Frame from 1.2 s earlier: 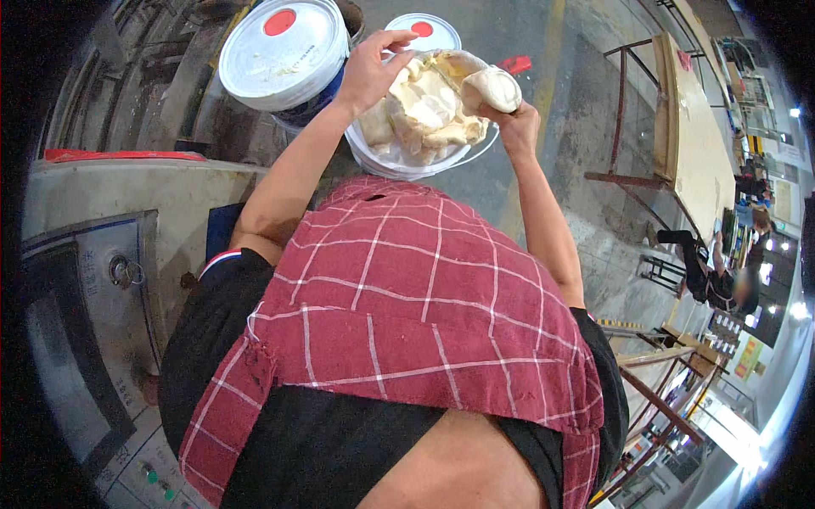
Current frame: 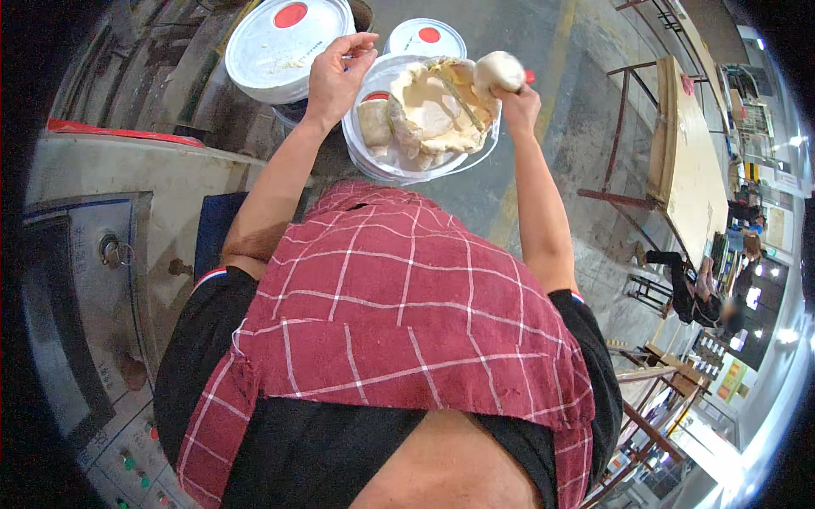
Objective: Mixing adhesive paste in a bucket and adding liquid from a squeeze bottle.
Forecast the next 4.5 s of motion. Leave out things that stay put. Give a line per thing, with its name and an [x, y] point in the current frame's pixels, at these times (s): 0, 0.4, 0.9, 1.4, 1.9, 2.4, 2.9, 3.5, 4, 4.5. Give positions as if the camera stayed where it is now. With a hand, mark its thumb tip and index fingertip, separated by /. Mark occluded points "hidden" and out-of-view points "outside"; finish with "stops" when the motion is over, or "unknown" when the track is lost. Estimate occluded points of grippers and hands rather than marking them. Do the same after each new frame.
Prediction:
white plastic squeeze bottle: [498, 75] [503, 78] [503, 84] [465, 87] [450, 101] [457, 81] [379, 51] [372, 58] [360, 68] [346, 41]
left hand: [374, 53]/[374, 39] [372, 57]/[372, 42] [373, 59]/[375, 43] [454, 99]/[454, 90] [433, 103]/[436, 93] [442, 79]/[440, 66] [367, 47]/[368, 54] [363, 49]/[363, 56] [361, 57]/[353, 59] [352, 29]/[354, 32]
right hand: [495, 85]/[503, 79] [499, 89]/[506, 82] [496, 94]/[504, 87] [467, 97]/[474, 81] [460, 104]/[462, 87] [470, 91]/[477, 83] [514, 111]/[510, 110] [518, 158]/[513, 155] [516, 169]/[511, 166] [511, 210]/[507, 208]

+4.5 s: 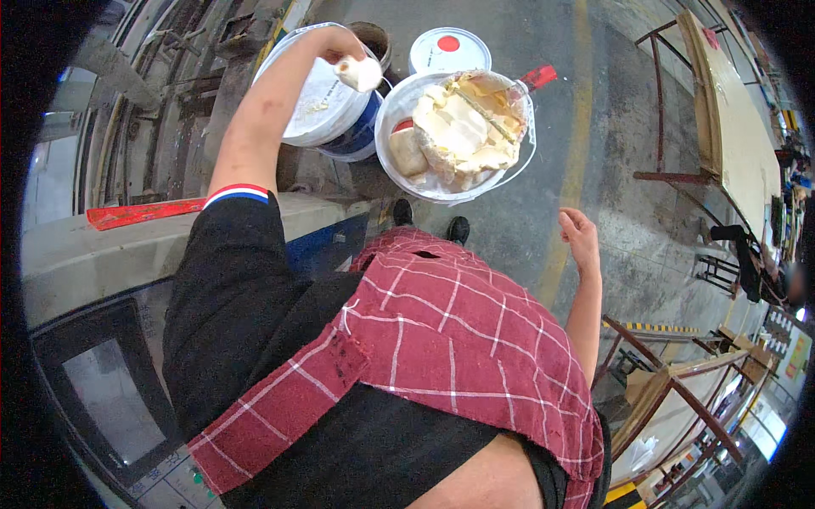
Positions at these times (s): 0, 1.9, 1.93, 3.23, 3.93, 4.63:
white plastic squeeze bottle: [360, 73] [468, 42] [468, 42] hidden hidden hidden
left hand: [362, 60]/[366, 62] [671, 232]/[682, 213] [672, 229]/[684, 211] outside outside outside
right hand: [561, 215]/[558, 212] [666, 198]/[653, 187] [665, 187]/[651, 174] outside outside unknown

